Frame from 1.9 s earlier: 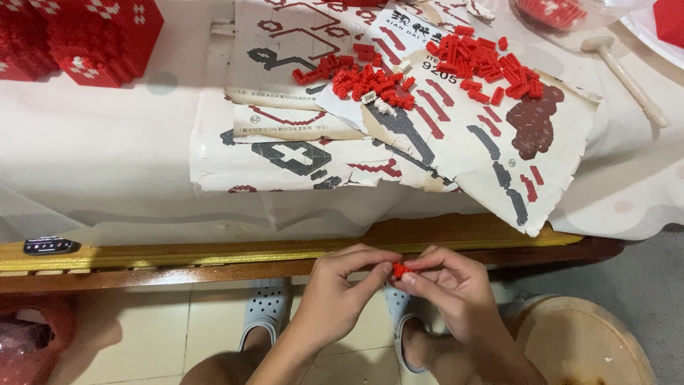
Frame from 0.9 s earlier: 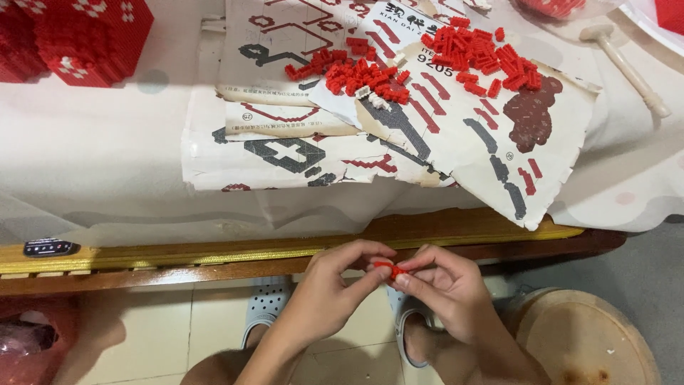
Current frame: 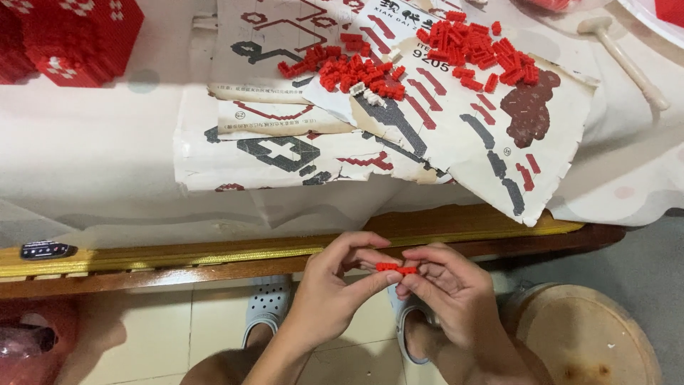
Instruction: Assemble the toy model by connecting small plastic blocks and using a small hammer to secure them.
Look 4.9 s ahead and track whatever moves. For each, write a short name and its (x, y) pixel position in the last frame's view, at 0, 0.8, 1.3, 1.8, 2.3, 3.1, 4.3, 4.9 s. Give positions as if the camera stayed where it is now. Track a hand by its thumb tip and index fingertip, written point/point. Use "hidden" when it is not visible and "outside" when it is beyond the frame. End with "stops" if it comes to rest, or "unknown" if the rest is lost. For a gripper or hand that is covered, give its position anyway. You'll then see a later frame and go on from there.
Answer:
red block assembly: (397, 268) (401, 267) (398, 266) (396, 269) (396, 268) (393, 266) (392, 268) (413, 254)
left hand: (397, 276)/(387, 247) (391, 271)/(398, 257) (390, 269)/(396, 255) (388, 272)/(394, 260) (388, 271)/(393, 263) (385, 269)/(390, 253) (391, 270)/(392, 272) (509, 94)/(494, 81)
right hand: (408, 280)/(406, 259) (413, 277)/(411, 269) (409, 275)/(408, 270) (407, 276)/(407, 273) (403, 277)/(403, 272) (403, 276)/(403, 270) (400, 277)/(399, 270) (422, 257)/(411, 255)

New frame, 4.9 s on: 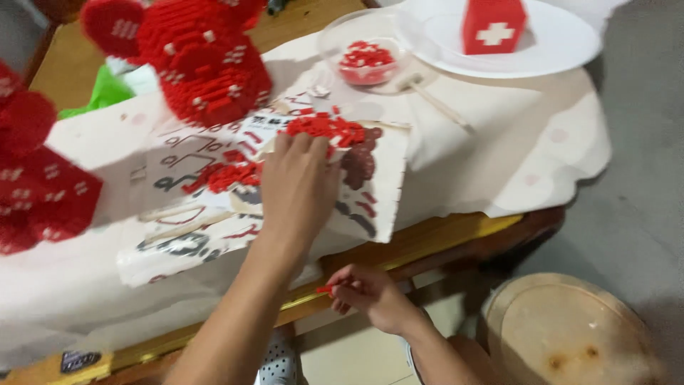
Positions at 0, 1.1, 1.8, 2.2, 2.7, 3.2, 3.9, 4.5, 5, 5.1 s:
red block assembly: (327, 289) (307, 279) (308, 282) (306, 284) (306, 286) (301, 295) stops
small red block: hidden (292, 286) (281, 296) (282, 295) (293, 297) (295, 300) hidden hidden hidden hidden
left hand: (330, 160)/(320, 154) (286, 290)/(296, 287) (281, 302)/(281, 293) (284, 301)/(285, 290) (291, 304)/(279, 283) (294, 307)/(284, 279) (293, 309)/(289, 281) stops
right hand: (332, 290)/(328, 290) (315, 285)/(312, 276) (318, 290)/(314, 277) (315, 293)/(312, 281) (316, 296)/(312, 282) (311, 300)/(306, 289) stops

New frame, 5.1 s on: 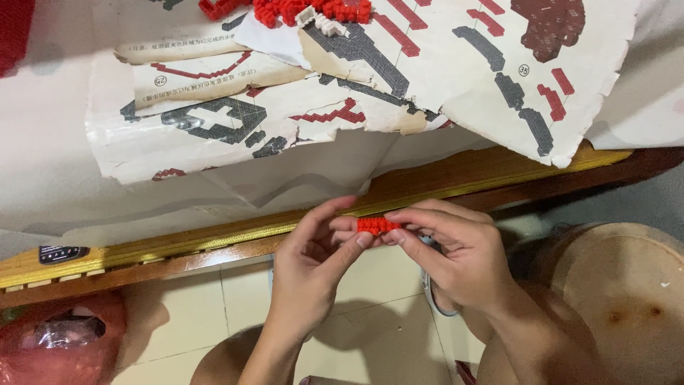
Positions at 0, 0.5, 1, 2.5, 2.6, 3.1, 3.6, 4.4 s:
red block assembly: (379, 225) (378, 224) (379, 224) (380, 228) (380, 229) (380, 228) (383, 227) (395, 238)
left hand: (365, 238)/(357, 202) (366, 238)/(356, 203) (366, 238)/(358, 204) (365, 243)/(358, 209) (365, 244)/(359, 209) (366, 242)/(359, 220) (367, 242)/(365, 231) (366, 254)/(378, 241)
right hand: (397, 232)/(390, 218) (396, 233)/(389, 218) (396, 233)/(389, 219) (397, 236)/(390, 222) (396, 236)/(390, 223) (396, 235)/(390, 223) (399, 235)/(393, 222) (411, 246)/(404, 232)

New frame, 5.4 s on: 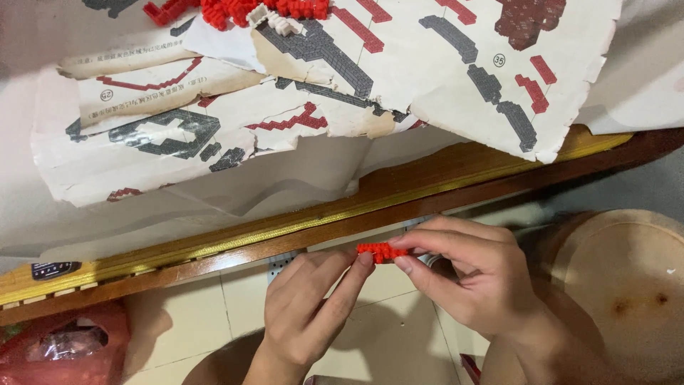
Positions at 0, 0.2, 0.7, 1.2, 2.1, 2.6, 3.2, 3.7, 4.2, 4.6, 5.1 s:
left hand: (358, 268)/(367, 256) (358, 268)/(367, 255) (358, 265)/(366, 254) (357, 267)/(367, 255) (360, 270)/(368, 256) (362, 271)/(368, 256) (351, 268)/(364, 247) (359, 276)/(372, 248) (371, 267)/(371, 240) (367, 265)/(372, 250) (367, 263)/(372, 250)
right hand: (399, 260)/(394, 245) (399, 259)/(393, 244) (399, 259)/(393, 244) (399, 259)/(394, 244) (399, 260)/(394, 245) (401, 260)/(395, 245) (396, 255)/(380, 236) (388, 258)/(386, 242) (387, 266)/(382, 249) stops

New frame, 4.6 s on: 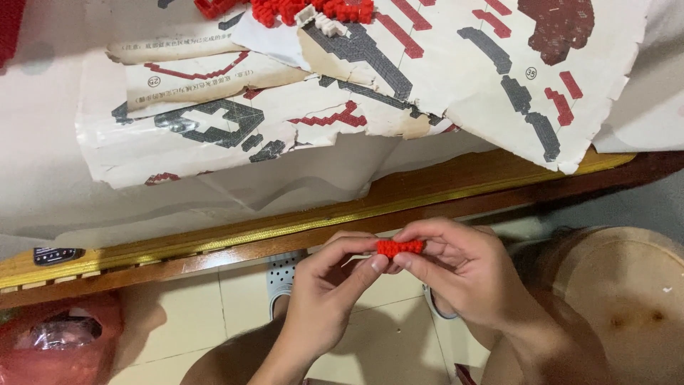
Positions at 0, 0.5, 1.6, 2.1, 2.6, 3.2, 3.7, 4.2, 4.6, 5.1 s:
red block assembly: (400, 247) (400, 248) (385, 251) hidden hidden (351, 217) (358, 220) (359, 224) (359, 217) (360, 224)
left hand: (382, 263)/(386, 248) (382, 261)/(387, 248) (379, 253)/(376, 260) (356, 231)/(350, 254) (341, 221)/(342, 243) (346, 226)/(352, 218) (339, 220)/(346, 220) (339, 221)/(343, 224) (342, 221)/(344, 216) (342, 224)/(342, 224)
right hand: (403, 265)/(397, 242) (400, 261)/(394, 245) (386, 262)/(388, 269) (369, 246)/(382, 262) (355, 233)/(368, 252) (358, 227)/(358, 244) (356, 229)/(359, 242) (354, 233)/(362, 249) (359, 227)/(355, 232) (354, 234)/(354, 238)

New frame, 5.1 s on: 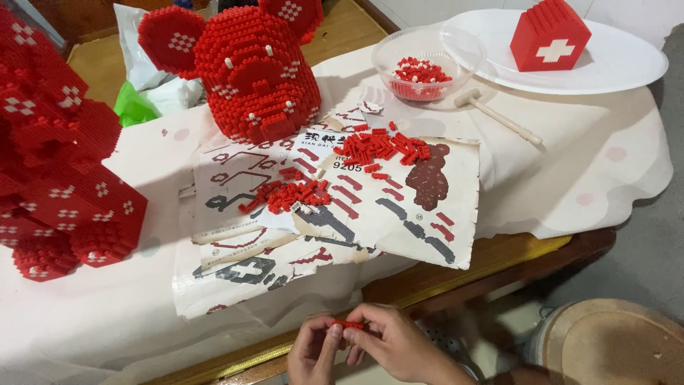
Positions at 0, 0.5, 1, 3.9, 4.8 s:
red block assembly: (349, 325) (347, 319) (344, 321) (378, 324) (378, 316)
left hand: (337, 328)/(338, 328) (335, 324)/(337, 321) (333, 326)/(337, 322) (376, 326)/(375, 337) (375, 318)/(376, 322)
right hand: (342, 332)/(344, 336) (345, 327)/(341, 329) (344, 329)/(341, 333) (389, 314)/(389, 326) (404, 313)/(409, 339)

